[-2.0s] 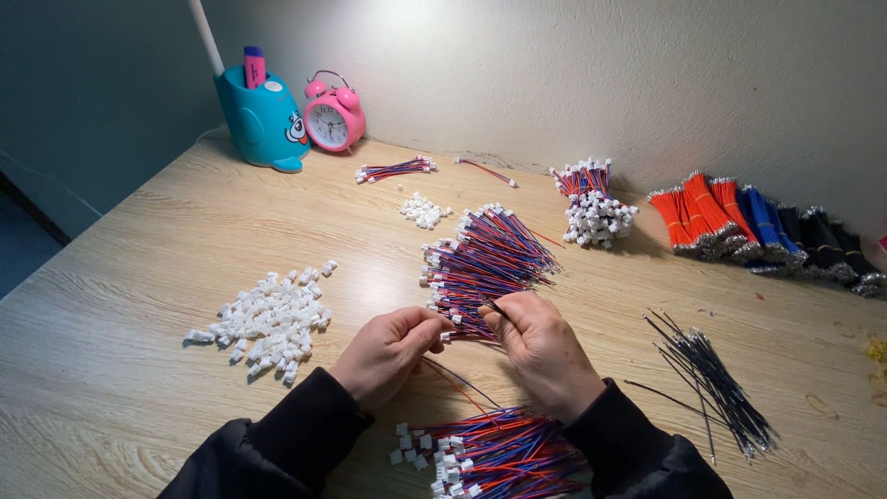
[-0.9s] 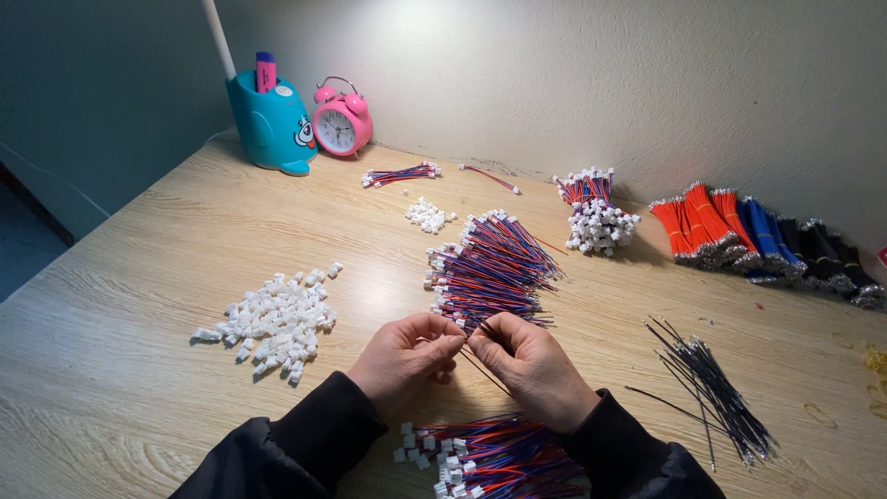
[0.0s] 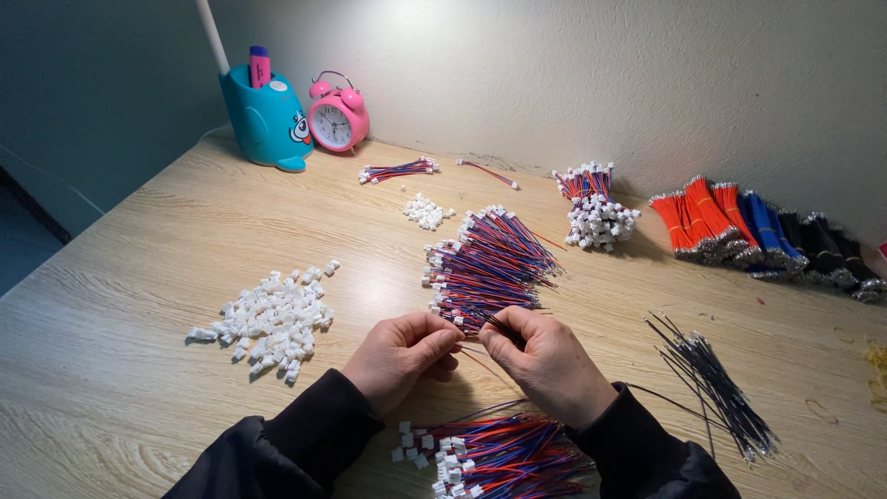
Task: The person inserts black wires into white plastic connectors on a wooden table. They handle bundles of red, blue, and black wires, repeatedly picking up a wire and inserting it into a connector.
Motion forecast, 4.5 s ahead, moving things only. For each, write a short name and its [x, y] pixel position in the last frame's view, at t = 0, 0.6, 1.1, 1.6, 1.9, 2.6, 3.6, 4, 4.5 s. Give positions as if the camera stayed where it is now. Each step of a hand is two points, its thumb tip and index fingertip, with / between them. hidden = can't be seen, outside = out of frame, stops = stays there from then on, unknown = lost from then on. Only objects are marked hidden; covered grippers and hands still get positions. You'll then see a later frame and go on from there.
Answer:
small bunch of black wires: [496, 324] [483, 331] [484, 336] [527, 287] [490, 323] [477, 350] [501, 327] [493, 327] [493, 328]
white connector with red and blue wires: [478, 360] [466, 345] [466, 344] [482, 330] hidden hidden hidden hidden hidden
white connector with red and blue wires: hidden hidden hidden hidden hidden [457, 391] [472, 349] stops
left hand: [455, 333]/[457, 341] [453, 340]/[456, 322] [459, 346]/[460, 326] [451, 317]/[456, 318] [433, 300]/[442, 282] [430, 371]/[429, 376] [458, 337]/[466, 334] [454, 347]/[459, 318] [454, 347]/[456, 317]
right hand: [482, 332]/[488, 347] [474, 342]/[484, 357] [472, 344]/[491, 361] [515, 297]/[508, 299] [479, 326]/[477, 341] [481, 364]/[497, 384] [479, 340]/[482, 349] [479, 342]/[485, 351] [478, 342]/[489, 353]

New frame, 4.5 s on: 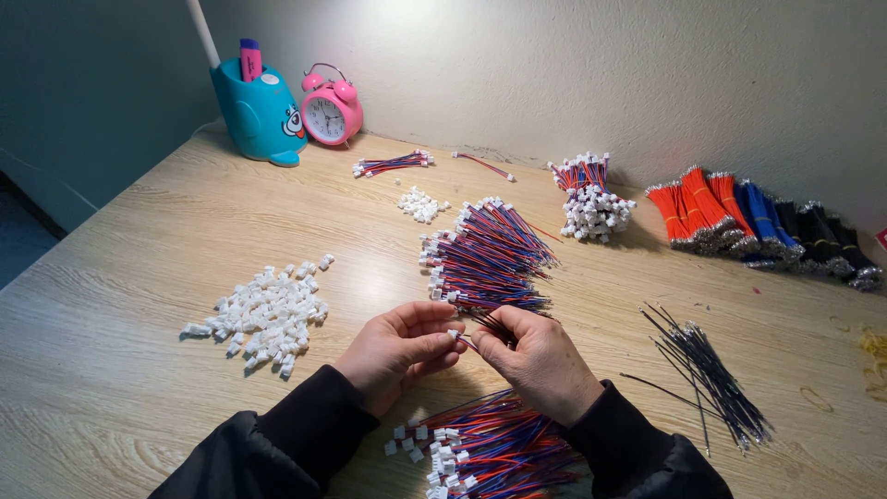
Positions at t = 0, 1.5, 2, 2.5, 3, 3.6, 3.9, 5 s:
small bunch of black wires: [489, 322] [487, 324] [474, 309] [489, 337] [514, 323] [479, 318] [472, 323] [479, 320]
white connector with red and blue wires: hidden hidden hidden hidden hidden [483, 366] [479, 349] [459, 331]
small bunch of wired connectors: hidden hidden hidden [464, 417] [475, 399] stops
left hand: [450, 341]/[452, 311] [461, 343]/[463, 327] [444, 327]/[446, 296] [425, 431]/[423, 422] [442, 382]/[444, 368] [440, 355]/[441, 351] [454, 332]/[462, 326] [446, 331]/[448, 307]
right hand: [474, 336]/[485, 347] [471, 337]/[482, 353] [476, 313]/[468, 317] [484, 351]/[507, 371] [509, 341]/[517, 355] [470, 329]/[484, 349] [470, 335]/[476, 351] [467, 329]/[485, 351]

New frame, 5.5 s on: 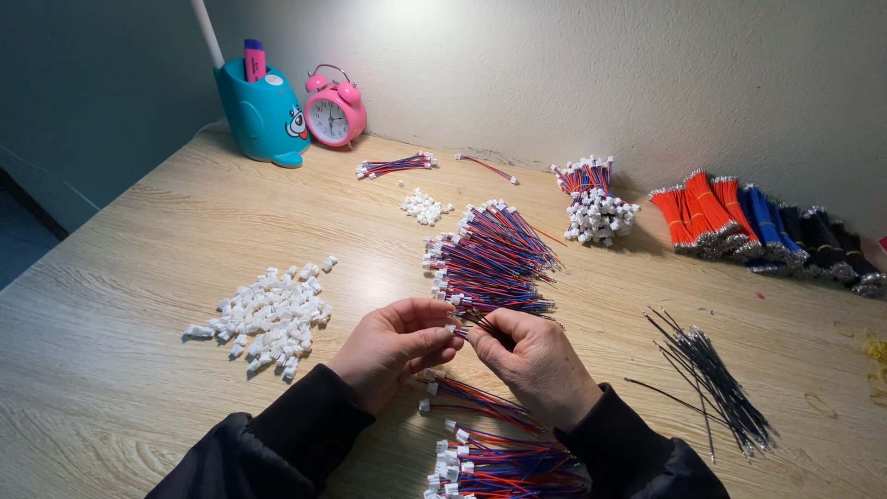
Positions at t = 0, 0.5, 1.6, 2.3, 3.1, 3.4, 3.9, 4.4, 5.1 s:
small bunch of black wires: [485, 324] [482, 327] [463, 333] [459, 333] [487, 320] [487, 322] [490, 321] [489, 325] [483, 327]
white connector with red and blue wires: hidden hidden [464, 386] [473, 367] [464, 344] [462, 343] [462, 341] stops
left hand: [449, 333]/[451, 311] [453, 339]/[455, 317] [432, 379]/[433, 374] [452, 343]/[454, 340] [445, 338]/[449, 317] [445, 340]/[448, 315] [447, 339]/[450, 315] [447, 337]/[449, 316] [452, 341]/[457, 322]
right hand: [470, 332]/[487, 353] [467, 333]/[488, 356] [461, 347]/[472, 361] [460, 349]/[470, 367] [474, 336]/[478, 345] [471, 339]/[473, 349] [474, 339]/[477, 345] [475, 339]/[475, 346] [466, 342]/[468, 352]

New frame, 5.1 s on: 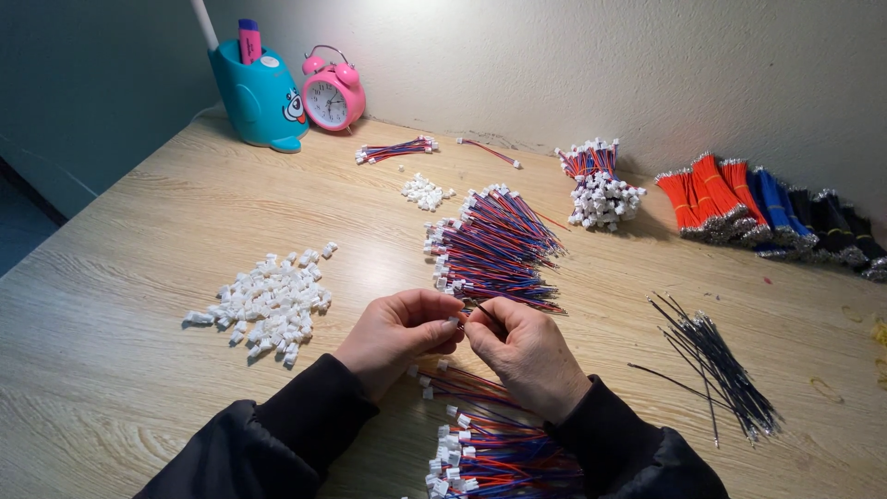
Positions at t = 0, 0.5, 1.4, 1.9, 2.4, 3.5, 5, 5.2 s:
small bunch of black wires: [485, 313] [472, 302] [475, 310] [478, 311] [479, 310] [484, 312] [463, 318] [459, 321]
left hand: [454, 328]/[460, 308] [447, 372]/[452, 349] [456, 326]/[458, 324] [457, 324]/[458, 325] [444, 315]/[455, 304] [449, 317]/[454, 300] [411, 381]/[427, 372] [415, 372]/[424, 368]
right hand: [468, 328]/[471, 338] [479, 314]/[475, 306] [466, 328]/[472, 333] [466, 328]/[472, 332] [474, 326]/[475, 331] [474, 325]/[476, 337] [469, 325]/[472, 337] [465, 335]/[472, 345]

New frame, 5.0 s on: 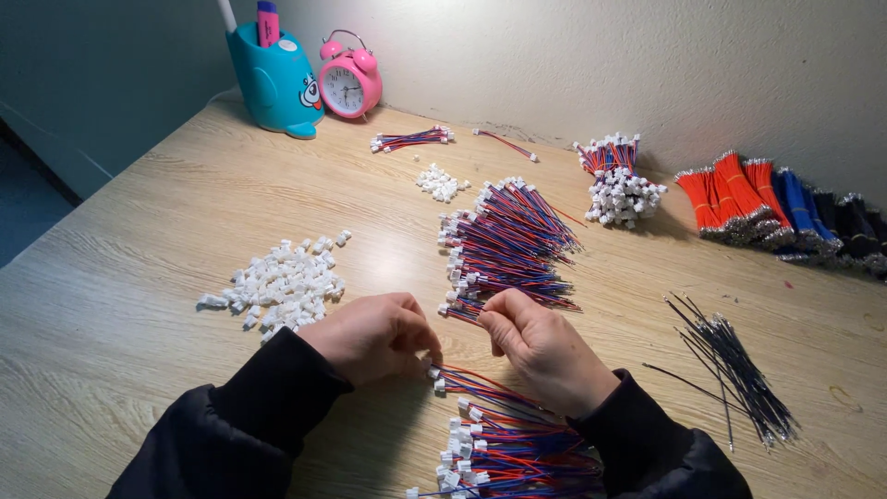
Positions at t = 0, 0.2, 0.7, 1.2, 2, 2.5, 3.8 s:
small bunch of black wires: [477, 310] [472, 313] [502, 304] [511, 299] hidden hidden hidden
white connector with red and blue wires: [468, 371] [465, 374] [471, 329] [475, 322] [474, 323] [476, 323] [459, 318]
left hand: [422, 371]/[438, 363] [426, 362]/[436, 359] [453, 322]/[459, 318] [453, 313]/[456, 301] [454, 315]/[458, 297] [459, 318]/[461, 297] [439, 350]/[449, 343]

